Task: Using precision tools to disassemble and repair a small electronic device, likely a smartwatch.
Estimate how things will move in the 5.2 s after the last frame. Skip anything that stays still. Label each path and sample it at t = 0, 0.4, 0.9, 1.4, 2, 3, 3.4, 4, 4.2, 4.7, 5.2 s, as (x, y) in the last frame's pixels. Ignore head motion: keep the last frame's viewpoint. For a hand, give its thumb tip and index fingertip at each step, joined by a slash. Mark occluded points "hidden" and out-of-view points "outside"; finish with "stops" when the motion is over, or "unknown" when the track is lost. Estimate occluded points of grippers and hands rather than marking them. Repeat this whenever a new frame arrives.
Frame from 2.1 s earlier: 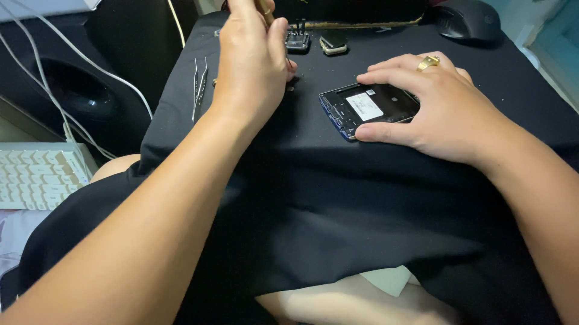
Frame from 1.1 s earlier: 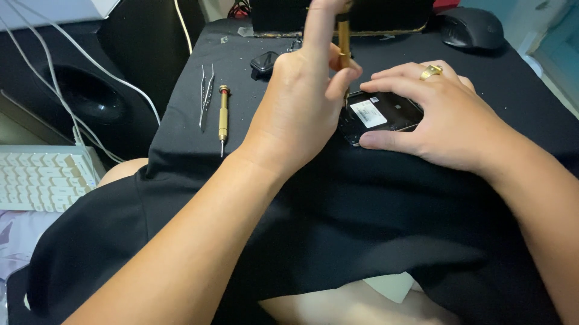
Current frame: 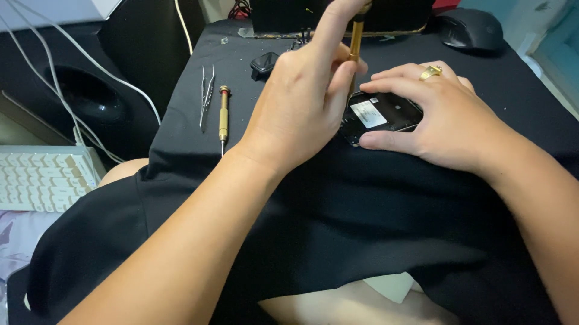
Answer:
gold precision screwdriver with black band: (356, 49) (347, 47) (327, 43) (273, 33) (313, 70) (359, 72) (351, 68) (352, 69) (349, 67) (349, 68) (341, 70)
left hand: (348, 66)/outside (352, 69)/outside (338, 62)/(316, 22) (285, 42)/(278, 30) (325, 81)/(291, 9) (360, 95)/(383, 15) (350, 89)/(367, 14) (346, 95)/(364, 9) (348, 93)/(363, 4) (351, 94)/outside (346, 99)/outside
right hand: (363, 144)/(361, 89) (363, 143)/(360, 88) (364, 143)/(360, 90) (365, 140)/(361, 89) (363, 134)/(365, 86) stops

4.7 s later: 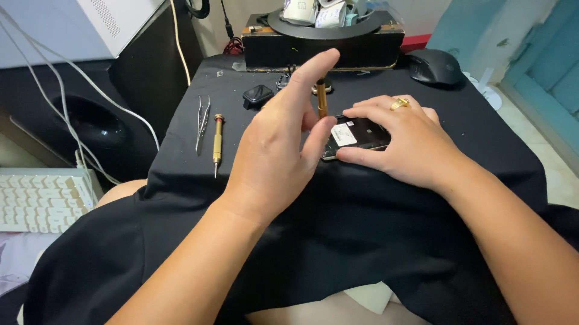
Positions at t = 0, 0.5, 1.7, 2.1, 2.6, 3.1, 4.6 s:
gold precision screwdriver with black band: (322, 104) (317, 105) (282, 91) (298, 108) (312, 107) (324, 101) (252, 71)
left hand: (326, 124)/(331, 54) (322, 128)/(314, 49) (294, 107)/(262, 50) (311, 123)/(286, 63) (317, 128)/(312, 56) (323, 122)/(334, 58) (267, 86)/(257, 68)

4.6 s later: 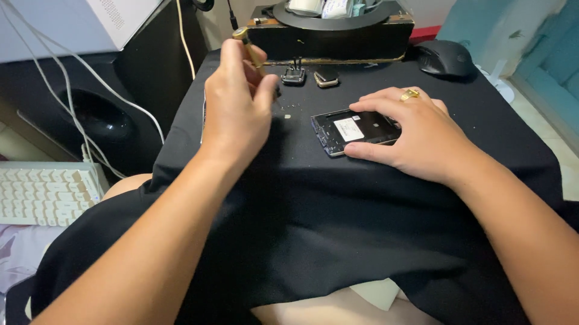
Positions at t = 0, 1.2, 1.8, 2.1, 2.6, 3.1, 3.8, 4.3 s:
gold precision screwdriver with black band: (257, 61) (298, 80) (324, 75) (324, 72) (316, 75) (284, 59) (240, 57) (268, 73)
opened black smartphone with white label: (364, 128) (358, 137) (359, 137) (360, 136) (358, 137) (358, 137) (354, 131) (351, 131)
left hand: (272, 78)/(262, 59) (306, 91)/(291, 35) (330, 96)/(339, 34) (325, 91)/(333, 30) (319, 97)/(319, 26) (297, 84)/(268, 17) (252, 66)/(244, 57) (278, 84)/(263, 50)
right hand: (350, 151)/(350, 110) (352, 167)/(341, 121) (352, 167)/(342, 122) (353, 167)/(342, 122) (352, 167)/(341, 122) (352, 166)/(342, 119) (351, 153)/(351, 113) (366, 152)/(346, 111)

